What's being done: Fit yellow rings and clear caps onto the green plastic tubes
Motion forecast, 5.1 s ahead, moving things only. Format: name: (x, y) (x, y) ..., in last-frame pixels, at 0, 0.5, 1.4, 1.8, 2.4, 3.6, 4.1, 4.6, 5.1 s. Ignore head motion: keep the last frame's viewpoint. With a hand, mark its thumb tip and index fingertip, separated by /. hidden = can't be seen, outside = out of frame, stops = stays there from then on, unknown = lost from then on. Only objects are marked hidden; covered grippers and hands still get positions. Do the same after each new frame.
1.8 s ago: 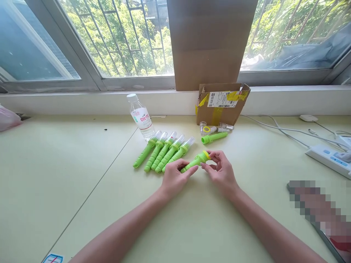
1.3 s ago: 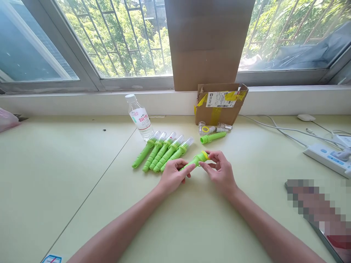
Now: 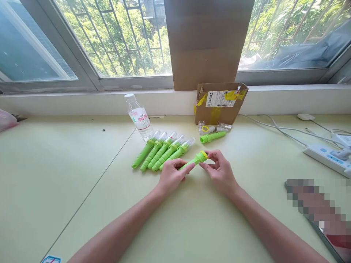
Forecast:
left hand: (195, 165)/(192, 172) (197, 169)/(190, 161) (196, 166)/(192, 170) (196, 168)/(192, 165) (195, 165)/(194, 169) (197, 167)/(194, 168) (197, 167)/(193, 168) (199, 169)/(195, 167) (197, 168)/(196, 168)

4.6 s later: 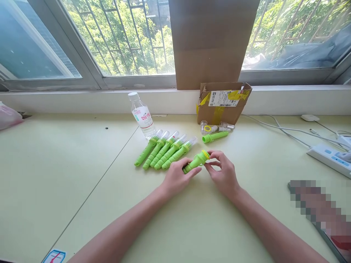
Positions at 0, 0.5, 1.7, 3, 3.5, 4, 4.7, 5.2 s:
left hand: (201, 169)/(196, 166) (199, 168)/(198, 168) (200, 170)/(195, 170) (200, 167)/(197, 176) (202, 171)/(192, 170) (200, 168)/(198, 176) (201, 169)/(196, 172) (199, 166)/(199, 173)

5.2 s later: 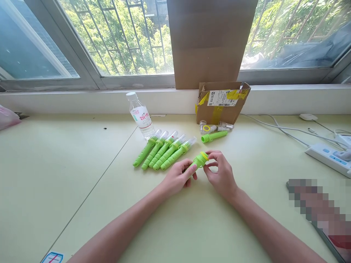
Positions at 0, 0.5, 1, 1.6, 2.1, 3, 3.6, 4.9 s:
left hand: (199, 166)/(198, 172) (202, 170)/(193, 172) (199, 166)/(198, 175) (202, 171)/(192, 169) (201, 168)/(196, 172) (195, 162)/(195, 175) (200, 170)/(198, 174) (192, 159)/(192, 176)
right hand: (206, 165)/(209, 161) (209, 162)/(208, 162) (204, 167)/(206, 159) (203, 165)/(206, 161) (203, 164)/(206, 160) (200, 165)/(205, 160) (200, 166)/(206, 165) (201, 166)/(204, 167)

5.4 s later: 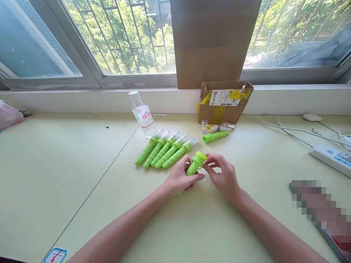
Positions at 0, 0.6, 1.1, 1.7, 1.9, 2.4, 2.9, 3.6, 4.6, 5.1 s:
left hand: (206, 175)/(195, 169) (203, 168)/(203, 174) (203, 167)/(196, 169) (199, 163)/(203, 170) (198, 163)/(201, 171) (202, 167)/(194, 168) (202, 166)/(201, 169) (203, 168)/(199, 171) (203, 169)/(198, 171) (200, 165)/(201, 169)

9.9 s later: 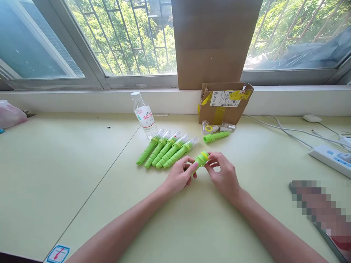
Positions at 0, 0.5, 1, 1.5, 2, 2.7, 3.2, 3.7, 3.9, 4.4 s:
left hand: (199, 163)/(198, 168) (198, 162)/(196, 168) (197, 161)/(196, 169) (204, 169)/(194, 167) (203, 166)/(200, 171) (199, 163)/(197, 172) (204, 171)/(193, 168) (203, 169)/(193, 170) (201, 168)/(193, 171) (201, 166)/(196, 173)

